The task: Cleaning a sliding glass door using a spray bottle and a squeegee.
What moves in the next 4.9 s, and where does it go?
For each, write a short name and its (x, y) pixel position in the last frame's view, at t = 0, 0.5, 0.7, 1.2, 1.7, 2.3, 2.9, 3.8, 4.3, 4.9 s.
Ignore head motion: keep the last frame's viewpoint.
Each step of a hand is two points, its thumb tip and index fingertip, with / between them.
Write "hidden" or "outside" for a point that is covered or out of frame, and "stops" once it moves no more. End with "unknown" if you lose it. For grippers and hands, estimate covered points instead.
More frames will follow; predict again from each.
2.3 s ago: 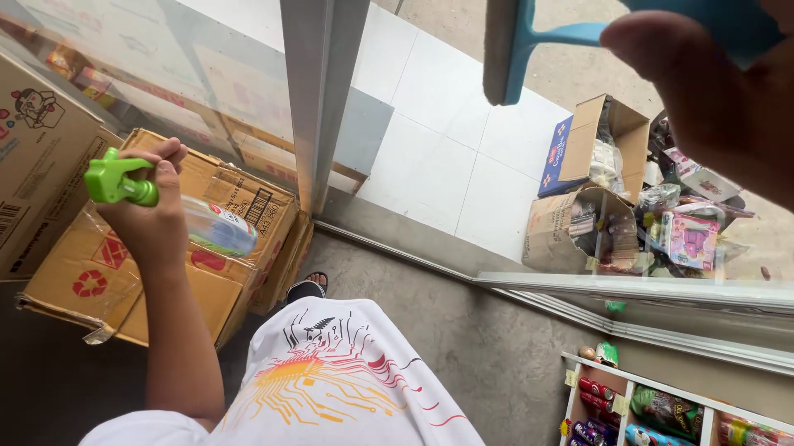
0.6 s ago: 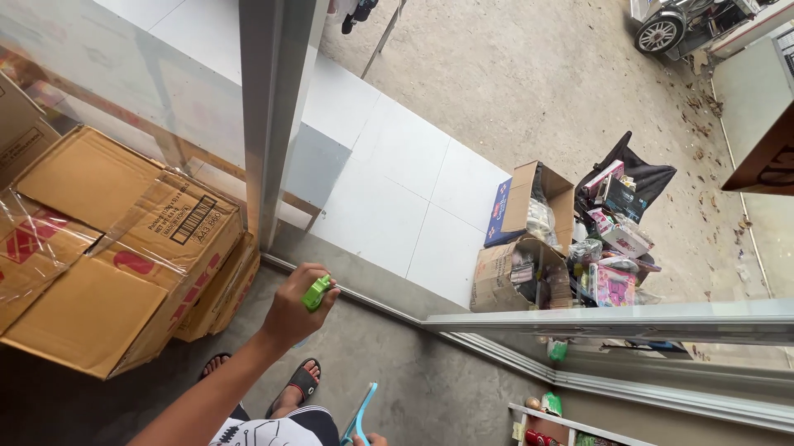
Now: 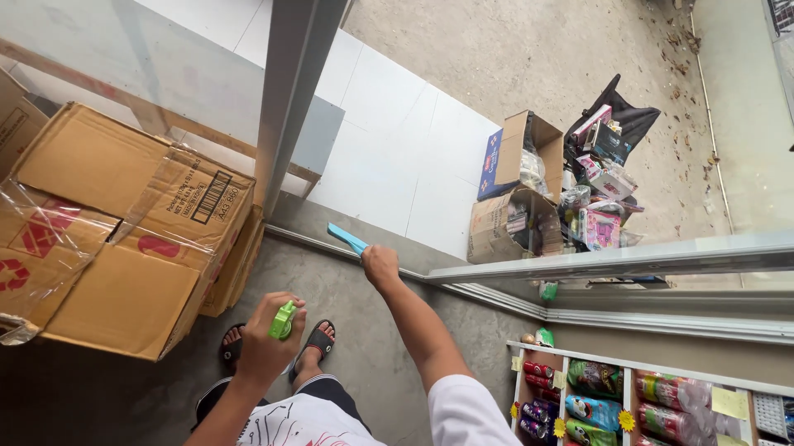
spray bottle with green trigger: (283, 322) (285, 327) (284, 328) (271, 336) (265, 373) (283, 363) (287, 365) (303, 355) (302, 343) (356, 323)
blue squeegee: (351, 240) (382, 173) (446, 93) (342, 201) (336, 183) (482, 86) (371, 229) (690, 110) (447, 239) (706, 162)
left hand: (304, 310)/(299, 305) (303, 317)/(301, 316) (302, 317)/(299, 314) (292, 318)/(292, 315) (286, 353)/(287, 351) (307, 347)/(308, 345) (309, 348)/(309, 348) (326, 338)/(325, 338) (323, 325)/(322, 324) (375, 304)/(375, 306)
right hand: (370, 260)/(372, 262) (402, 193)/(414, 190) (487, 122)/(507, 103) (366, 221)/(384, 220) (361, 196)/(375, 189) (520, 124)/(572, 110) (383, 250)/(393, 248) (695, 148)/(766, 116) (463, 258)/(478, 252) (711, 206)/(763, 174)

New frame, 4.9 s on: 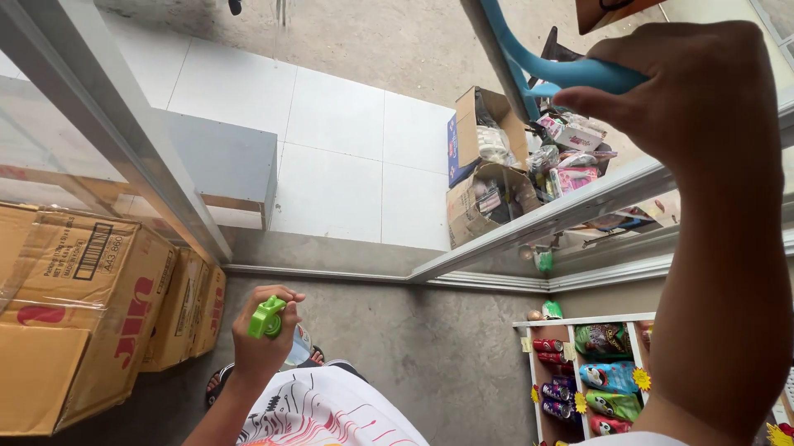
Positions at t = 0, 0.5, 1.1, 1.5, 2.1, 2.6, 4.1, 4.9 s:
spray bottle with green trigger: (273, 325) (229, 308) (130, 274) (168, 255) (261, 250) (268, 242) (246, 183) (249, 221)
blue squeegee: (533, 64) (227, 139) outside (505, 28) (488, 189) (163, 64) (535, 130) (323, 160)
left hand: (291, 301)/(291, 303) (251, 285)/(251, 288) (161, 261)/(163, 258) (197, 247)/(201, 247) (287, 246)/(289, 247) (288, 251)/(279, 251) (264, 196)/(267, 200) (261, 236)/(267, 233)
right hand: (554, 108)/(587, 59) (277, 169)/(307, 153) (241, 33)/(262, 2) (520, 86)/(528, 80) (501, 234)/(504, 229) (207, 122)/(231, 104) (521, 145)/(501, 131) (309, 175)/(320, 191)

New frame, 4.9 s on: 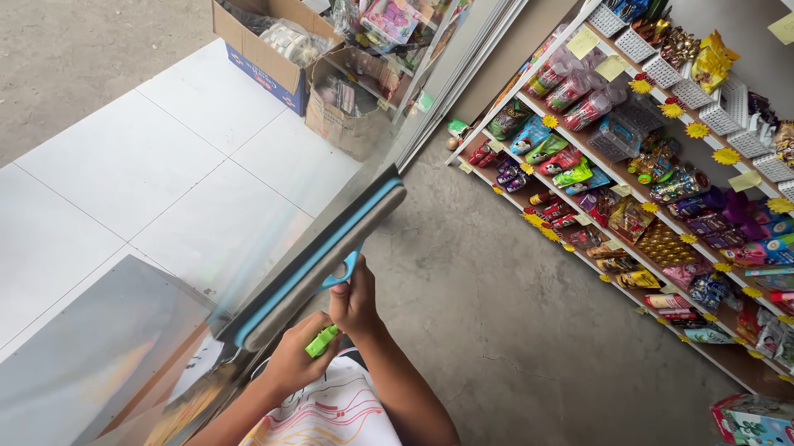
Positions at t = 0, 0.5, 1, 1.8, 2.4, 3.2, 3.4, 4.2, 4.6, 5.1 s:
spray bottle with green trigger: (319, 343) (336, 362) (344, 341) (382, 285) (368, 298) (332, 355) (335, 355) (326, 346) (328, 335) (316, 350)
blue squeegee: (323, 263) (205, 377) (415, 125) (444, 40) (372, 195) (286, 283) (289, 286) (366, 217) (449, 94) (368, 213)
left hand: (337, 338)/(337, 333) (343, 356)/(348, 343) (352, 344)/(359, 325) (391, 280)/(390, 273) (379, 286)/(378, 280) (336, 365)/(336, 337) (343, 362)/(342, 336) (358, 345)/(362, 326) (358, 333)/(367, 315) (347, 354)/(352, 335)
right hand: (339, 283)/(343, 277) (255, 367)/(244, 322) (434, 140)/(431, 115) (448, 72)/(434, 62) (373, 201)/(359, 206) (267, 302)/(249, 315) (272, 308)/(259, 319) (381, 202)/(384, 195) (467, 98)/(480, 84) (367, 222)/(359, 230)

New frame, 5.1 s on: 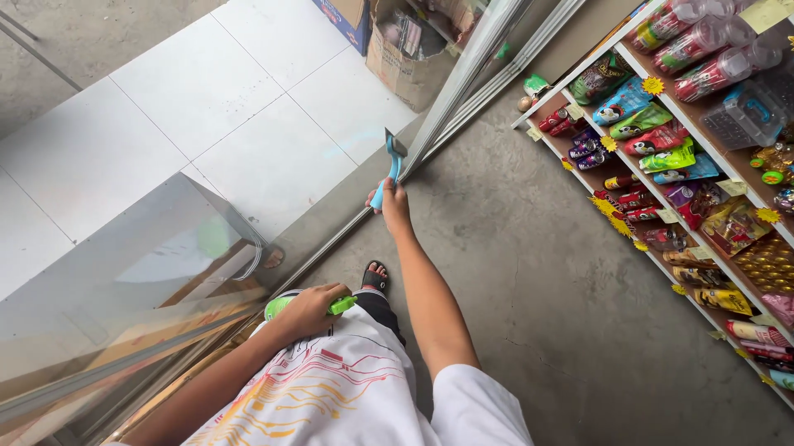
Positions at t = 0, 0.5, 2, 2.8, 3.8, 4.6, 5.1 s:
spray bottle with green trigger: (306, 306) (282, 334) (289, 321) (272, 321) (285, 325) (276, 324) (285, 330)
blue squeegee: (392, 166) (366, 189) (400, 114) (315, 236) (371, 199) (317, 183) (296, 286)
left hand: (338, 316)/(347, 297) (315, 341)/(326, 322) (324, 330)/(333, 313) (323, 338)/(327, 321) (322, 335)/(332, 317) (326, 332)/(324, 318) (323, 340)/(333, 322)
right hand: (388, 177)/(379, 184) (369, 205)/(346, 218) (401, 146)/(358, 160) (324, 242)/(300, 249) (366, 213)/(347, 225) (307, 250)/(269, 261) (326, 285)/(324, 267)

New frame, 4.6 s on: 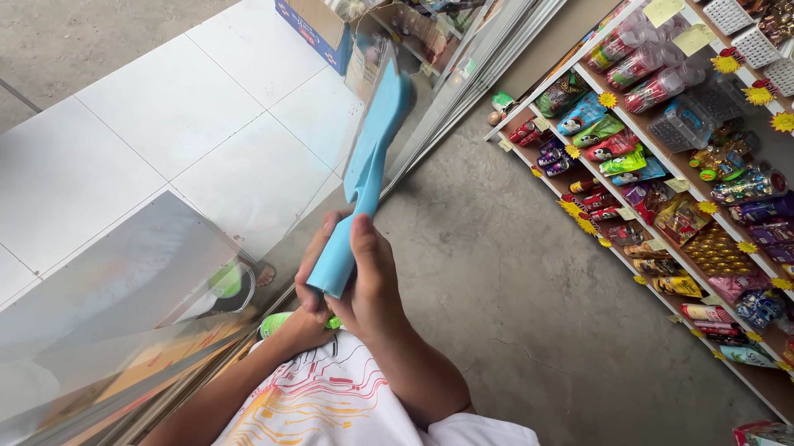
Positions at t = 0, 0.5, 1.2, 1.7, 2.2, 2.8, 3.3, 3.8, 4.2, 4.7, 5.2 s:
spray bottle with green trigger: (290, 325) (301, 327) (291, 338) (330, 313) (364, 296) (385, 282) (408, 247) (404, 223) (398, 214) (396, 217) (427, 221)
blue squeegee: (370, 161) (319, 277) (415, 96) (266, 272) (336, 182) outside (412, 102) outside outside outside outside
left hand: (339, 329)/(336, 316) (339, 335)/(346, 316) (331, 337)/(337, 324) (366, 306)/(366, 294) (391, 282)/(388, 272) (402, 270)/(402, 262) (425, 236)/(424, 229) (423, 215)/(423, 207) (412, 211)/(411, 203) (409, 211)/(408, 208) (439, 213)/(437, 212)
right hand: (365, 216)/(328, 230) (347, 274)/(344, 257) (490, 84)/(444, 53) (335, 213)/(312, 228) (381, 158)/(378, 146) (605, 18)/outside (444, 90)/(444, 74) outside outside outside outside

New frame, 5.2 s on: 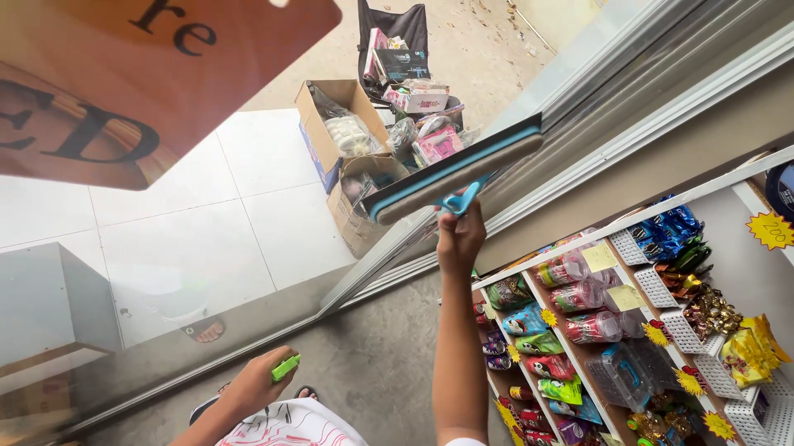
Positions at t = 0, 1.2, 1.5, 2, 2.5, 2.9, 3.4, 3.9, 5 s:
spray bottle with green trigger: (275, 373) (304, 389) (307, 388) (307, 394) (305, 382) (272, 386) (261, 385) (250, 390) (255, 391)
blue squeegee: (459, 180) (319, 269) (382, 253) (430, 235) (456, 205) (399, 254) (396, 262) (391, 211) (364, 272)
left hand: (295, 368)/(294, 366) (330, 386)/(327, 371) (333, 386)/(328, 368) (339, 384)/(330, 373) (324, 380)/(327, 368) (293, 380)/(295, 370) (280, 382)/(279, 377) (269, 385)/(265, 386) (273, 387)/(270, 386)
right hand: (448, 211)/(452, 198) (357, 270)/(349, 262) (406, 261)/(404, 249) (451, 258)/(452, 243) (474, 240)/(480, 221) (414, 282)/(414, 263) (411, 296)/(407, 280) (398, 246)/(386, 232) (372, 296)/(355, 287)

